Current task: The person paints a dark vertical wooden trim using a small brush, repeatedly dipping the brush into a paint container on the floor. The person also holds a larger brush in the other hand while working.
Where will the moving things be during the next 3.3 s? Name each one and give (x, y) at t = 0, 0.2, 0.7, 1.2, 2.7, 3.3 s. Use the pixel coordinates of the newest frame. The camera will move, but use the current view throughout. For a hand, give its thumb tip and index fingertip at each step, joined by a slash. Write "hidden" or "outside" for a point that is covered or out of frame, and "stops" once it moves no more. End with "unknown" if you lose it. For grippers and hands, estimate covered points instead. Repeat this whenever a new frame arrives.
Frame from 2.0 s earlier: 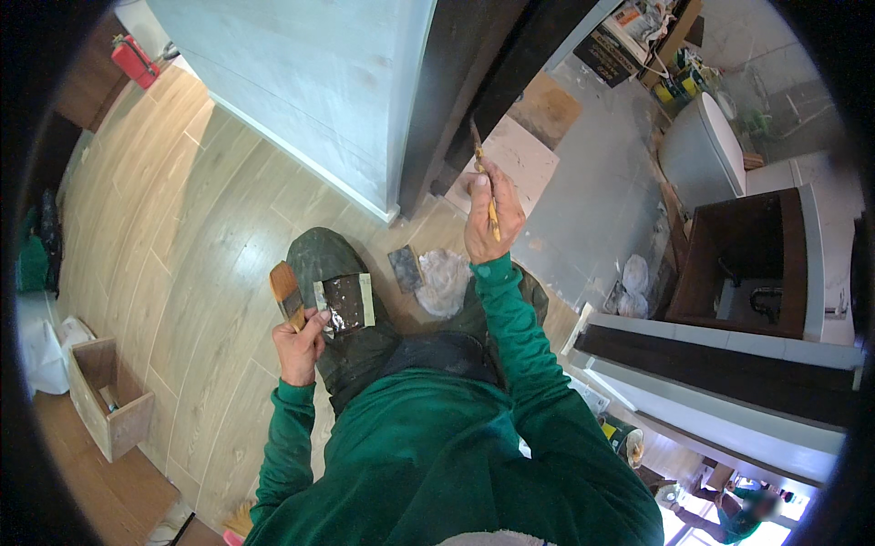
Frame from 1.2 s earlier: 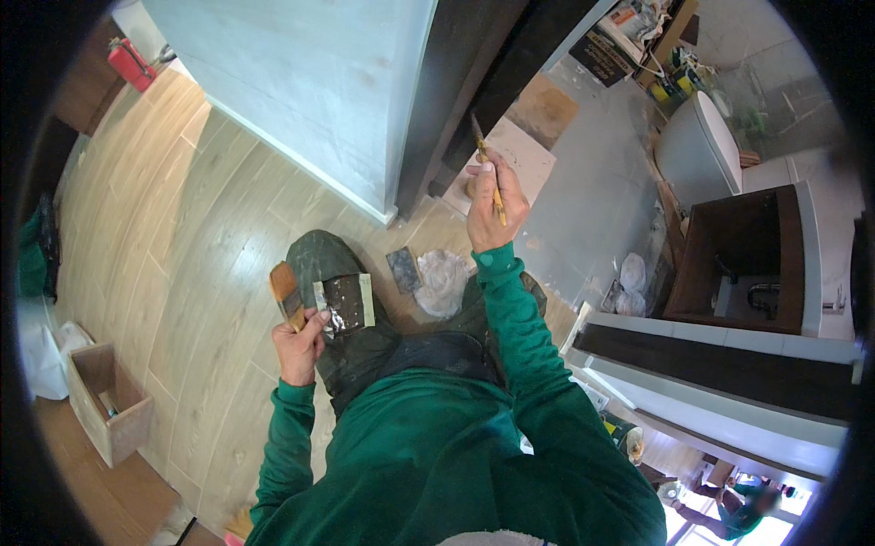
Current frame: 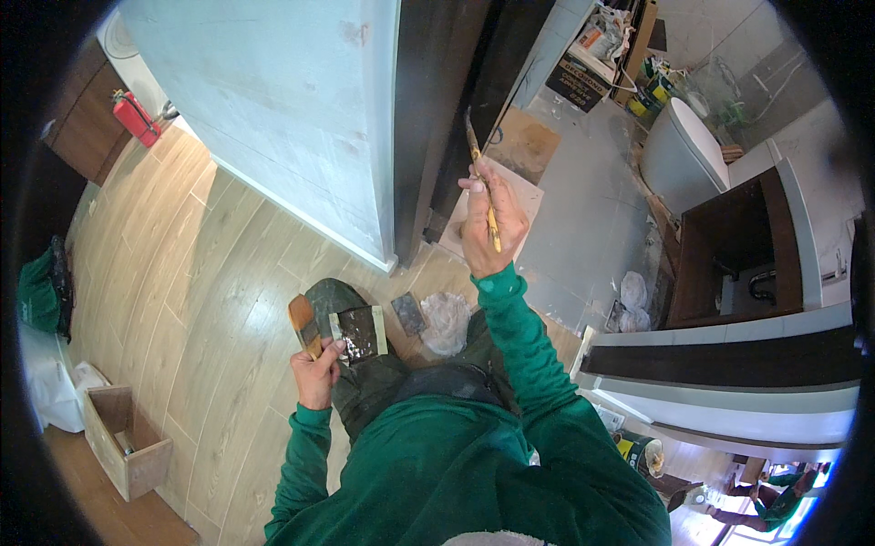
small thin paintbrush: (483, 182) (485, 181) (487, 201) (494, 302) (496, 229) (500, 234)
wide flat paintbrush: (306, 329) (307, 327) (312, 316) (351, 272) (320, 345) (338, 324)
taped paint palette card: (358, 333) (359, 332) (366, 323) (421, 286) (377, 347) (392, 330)
left hand: (338, 343)/(336, 344) (340, 343)/(338, 343) (346, 333)/(342, 333) (391, 295)/(385, 292) (358, 357)/(355, 362) (372, 337)/(370, 344)
right hand: (478, 185)/(481, 165) (480, 184)/(483, 164) (488, 200)/(490, 177) (507, 296)/(488, 287) (490, 226)/(488, 227) (518, 234)/(506, 234)

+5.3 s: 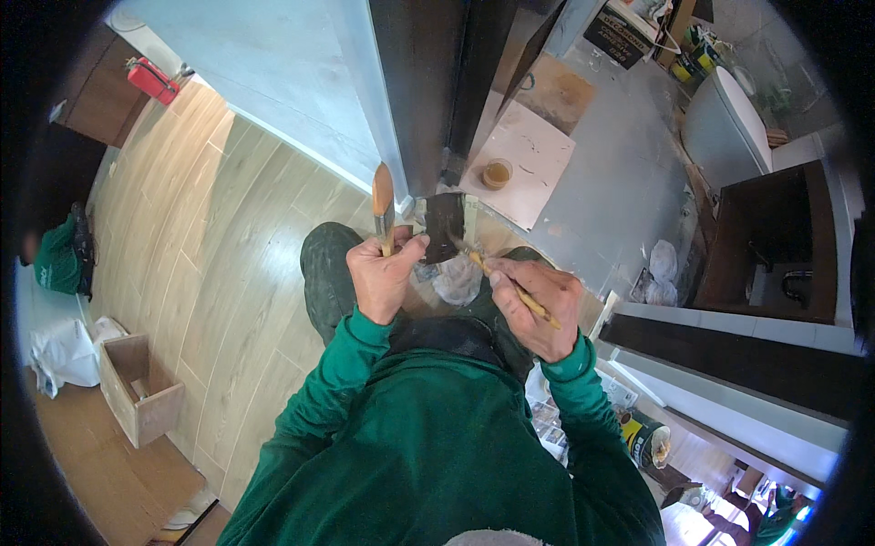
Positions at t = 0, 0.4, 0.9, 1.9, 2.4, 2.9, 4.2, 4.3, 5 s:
small thin paintbrush: (503, 281) (516, 267) (493, 277) (488, 290) (486, 161) (477, 151) stops
wide flat paintbrush: (384, 212) (383, 210) (390, 212) (322, 210) (250, 281) (257, 282) (263, 284) stops
taped paint palette card: (444, 227) (440, 223) (441, 222) (401, 196) (310, 262) (316, 267) stops
left hand: (421, 237)/(414, 235) (419, 236)/(410, 229) (420, 236)/(411, 228) (371, 219)/(373, 227) (289, 282)/(292, 294) (294, 286)/(298, 300) stops
right hand: (503, 272)/(501, 256) (509, 253)/(504, 243) (493, 266)/(490, 262) (509, 302)/(499, 283) (487, 174)/(485, 151) (474, 162)/(474, 138) stops

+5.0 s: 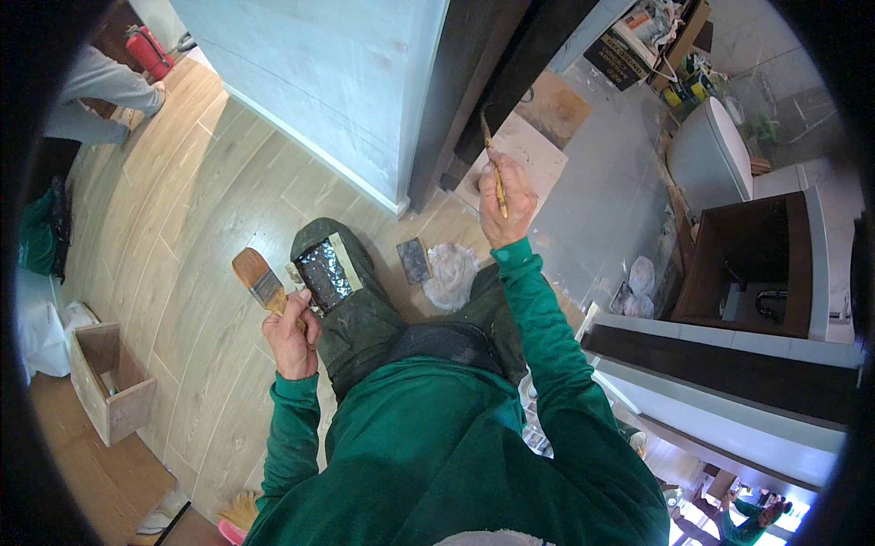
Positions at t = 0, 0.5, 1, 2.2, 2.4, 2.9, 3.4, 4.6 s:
small thin paintbrush: (494, 164) (491, 169) (491, 169) (505, 156) (501, 166) (550, 272) (560, 288) (555, 158)
wide flat paintbrush: (262, 285) (265, 283) (266, 280) (275, 271) (281, 265) (369, 213) (420, 206) (310, 233)
taped paint palette card: (325, 273) (326, 272) (328, 270) (335, 265) (346, 261) (449, 234) (493, 235) (382, 232)
left hand: (300, 290)/(305, 303) (300, 288)/(305, 302) (303, 285)/(305, 300) (311, 280)/(314, 291) (320, 275)/(322, 284) (418, 245)/(412, 240) (464, 244)/(453, 237) (357, 250)/(351, 249)
right hand: (491, 172)/(495, 152) (489, 173)/(492, 155) (490, 173)/(494, 155) (502, 164)/(507, 145) (505, 173)/(509, 154) (562, 280)/(548, 257) (570, 292)/(556, 273) (551, 165)/(563, 141)

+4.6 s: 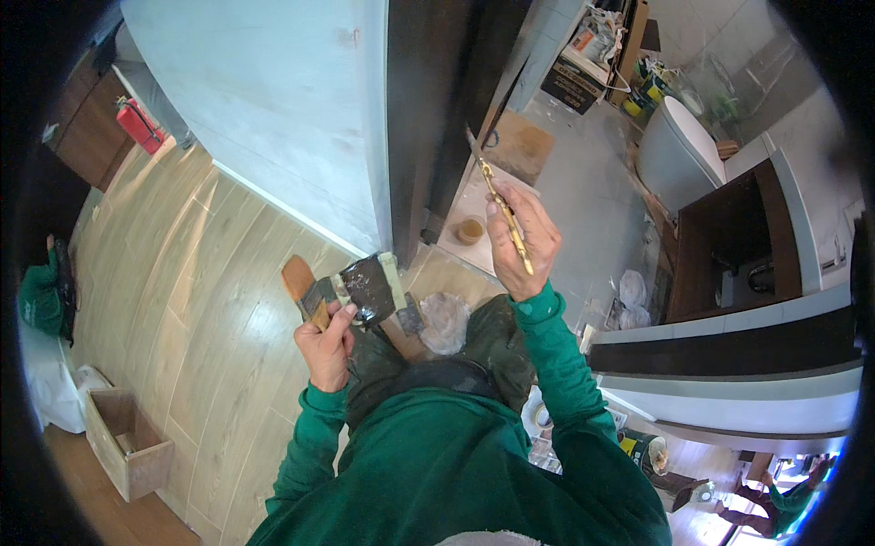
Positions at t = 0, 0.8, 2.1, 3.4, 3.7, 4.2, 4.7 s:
small thin paintbrush: (499, 199) (479, 168) (474, 174) (468, 190) (467, 188) (493, 235) (510, 296)
wide flat paintbrush: (308, 295) (298, 309) (302, 308) (306, 308) (306, 307) (312, 293) (359, 255)
taped paint palette card: (369, 288) (355, 303) (358, 305) (361, 305) (361, 305) (373, 291) (430, 262)
left hand: (349, 305)/(344, 305) (337, 319)/(334, 318) (340, 319)/(337, 318) (343, 320)/(339, 319) (342, 319)/(340, 319) (351, 304)/(348, 305) (402, 275)/(396, 274)
right hand: (497, 206)/(503, 184) (476, 177)/(480, 153) (471, 181)/(476, 161) (467, 191)/(471, 172) (466, 189)/(471, 170) (494, 237)/(495, 218) (519, 295)/(503, 287)

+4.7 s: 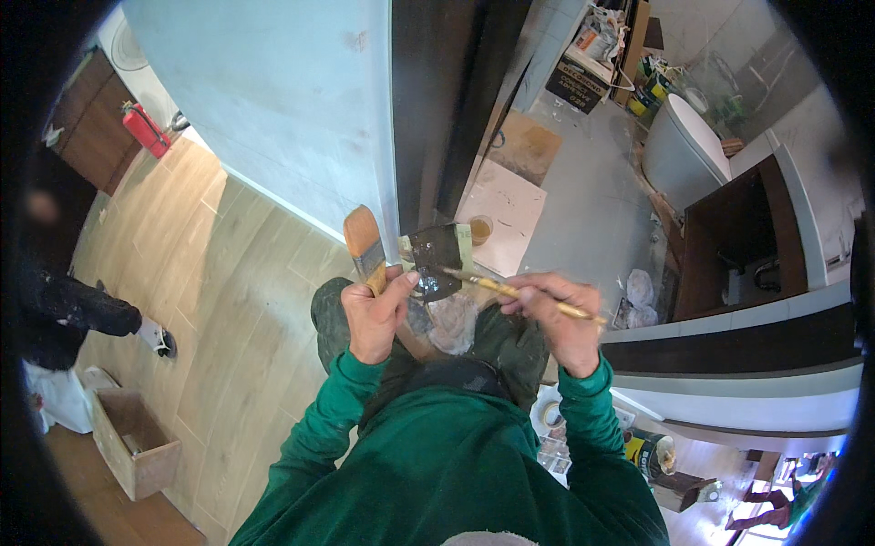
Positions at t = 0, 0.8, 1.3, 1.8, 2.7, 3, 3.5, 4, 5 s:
small thin paintbrush: (517, 293) (489, 167) (489, 162) (487, 154) (483, 168) (475, 189) (477, 177) (551, 264) (599, 430)
wide flat paintbrush: (368, 254) (333, 300) (336, 302) (338, 302) (339, 299) (338, 297) (339, 298) (372, 277) (505, 291)
taped paint palette card: (437, 261) (392, 304) (394, 306) (395, 306) (395, 304) (396, 302) (397, 304) (431, 290) (577, 419)
left hand: (410, 274)/(405, 273) (369, 314)/(366, 319) (372, 317)/(368, 317) (372, 316)/(371, 322) (373, 314)/(371, 319) (374, 314)/(372, 312) (375, 316)/(372, 315) (412, 301)/(406, 300) (512, 324)/(509, 319)
right hand: (526, 292)/(510, 284) (484, 172)/(490, 149) (482, 169)/(489, 147) (480, 162)/(487, 139) (479, 169)/(483, 150) (466, 190)/(473, 170) (469, 180)/(476, 160) (551, 278)/(548, 265) (577, 440)/(571, 436)

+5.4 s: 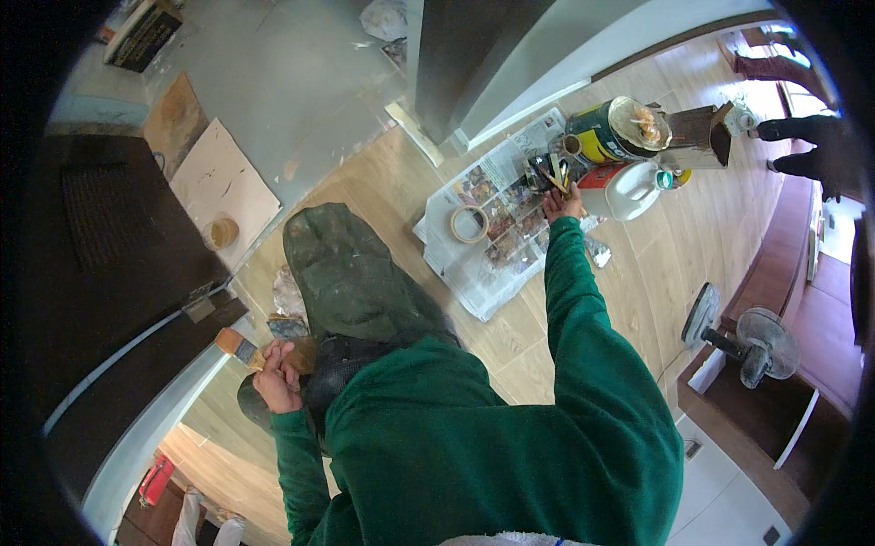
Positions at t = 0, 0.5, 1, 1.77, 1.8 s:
wide flat paintbrush: (243, 349) (238, 366) (242, 393) (207, 296) (204, 293)
roll of masking tape: (469, 224) (469, 224) (470, 214) (375, 226) (364, 227)
left hand: (271, 347)/(275, 339) (263, 360)/(268, 353) (265, 383)/(269, 374) (223, 329)/(223, 322) (219, 317)/(220, 314)
right hand: (574, 183)/(562, 184) (569, 207)/(557, 209) (483, 214)/(489, 217) (379, 240)/(387, 217) (363, 243)/(372, 210)

